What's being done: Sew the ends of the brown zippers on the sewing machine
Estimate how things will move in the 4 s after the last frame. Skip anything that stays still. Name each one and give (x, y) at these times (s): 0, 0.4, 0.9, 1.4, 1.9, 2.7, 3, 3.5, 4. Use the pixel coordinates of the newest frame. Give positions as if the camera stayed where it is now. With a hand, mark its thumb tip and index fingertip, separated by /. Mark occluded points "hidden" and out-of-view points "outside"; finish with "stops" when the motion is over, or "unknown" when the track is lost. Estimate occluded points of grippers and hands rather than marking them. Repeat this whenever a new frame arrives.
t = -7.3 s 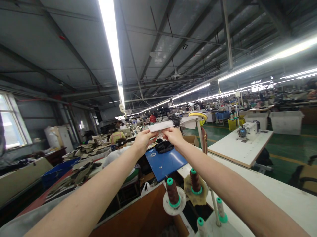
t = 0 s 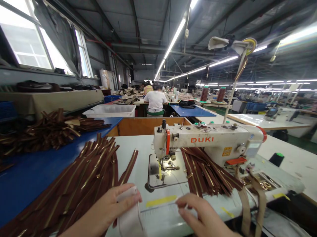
white fabric strip: (131, 221) (142, 215) (153, 205) (156, 205) (159, 200) (163, 202) (163, 207) (163, 209) (164, 210)
left hand: (141, 194)/(140, 195) (154, 190)/(152, 199) (159, 171)/(160, 172) (156, 171)/(159, 169) (153, 169)/(156, 170) (155, 166)/(157, 164) (158, 186)/(163, 180) stops
right hand: (181, 214)/(176, 210) (176, 174)/(174, 175) (181, 159)/(183, 162) (157, 200)/(155, 188) (161, 189)/(157, 176) (162, 185)/(160, 180) (162, 190)/(160, 184) stops

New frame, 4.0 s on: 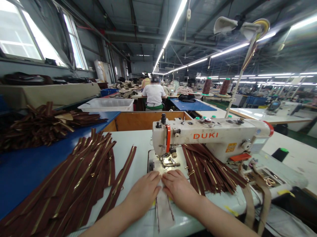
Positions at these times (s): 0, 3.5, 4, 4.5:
brown zipper with gold teeth: (118, 183) (115, 191) (155, 221) outside
white fabric strip: (164, 210) hidden (272, 166) (272, 166)
left hand: (157, 185)/(163, 178) (135, 172)/(132, 171) (160, 208)/(160, 206) outside

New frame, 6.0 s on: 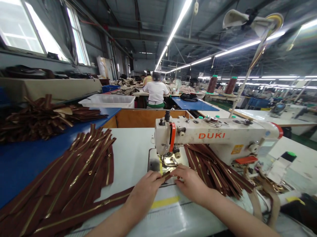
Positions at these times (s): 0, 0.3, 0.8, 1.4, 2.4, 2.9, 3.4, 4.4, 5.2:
brown zipper with gold teeth: (111, 201) (111, 202) (111, 201) (111, 202) (167, 222) (165, 217) (166, 217) (165, 210) (165, 208)
left hand: (159, 184)/(168, 181) (163, 183)/(167, 185) (161, 182)/(164, 185) (157, 184)/(167, 181) (163, 190)/(170, 187) (159, 189)/(169, 183) (158, 187)/(168, 180) (158, 177)/(167, 171) (159, 175)/(166, 170)
right hand: (179, 180)/(170, 178) (172, 177)/(168, 179) (173, 175)/(172, 180) (173, 175)/(173, 178) (168, 172)/(167, 175) (172, 179)/(169, 182) (170, 192)/(169, 192) (168, 179)/(166, 178) (168, 177)/(167, 177)

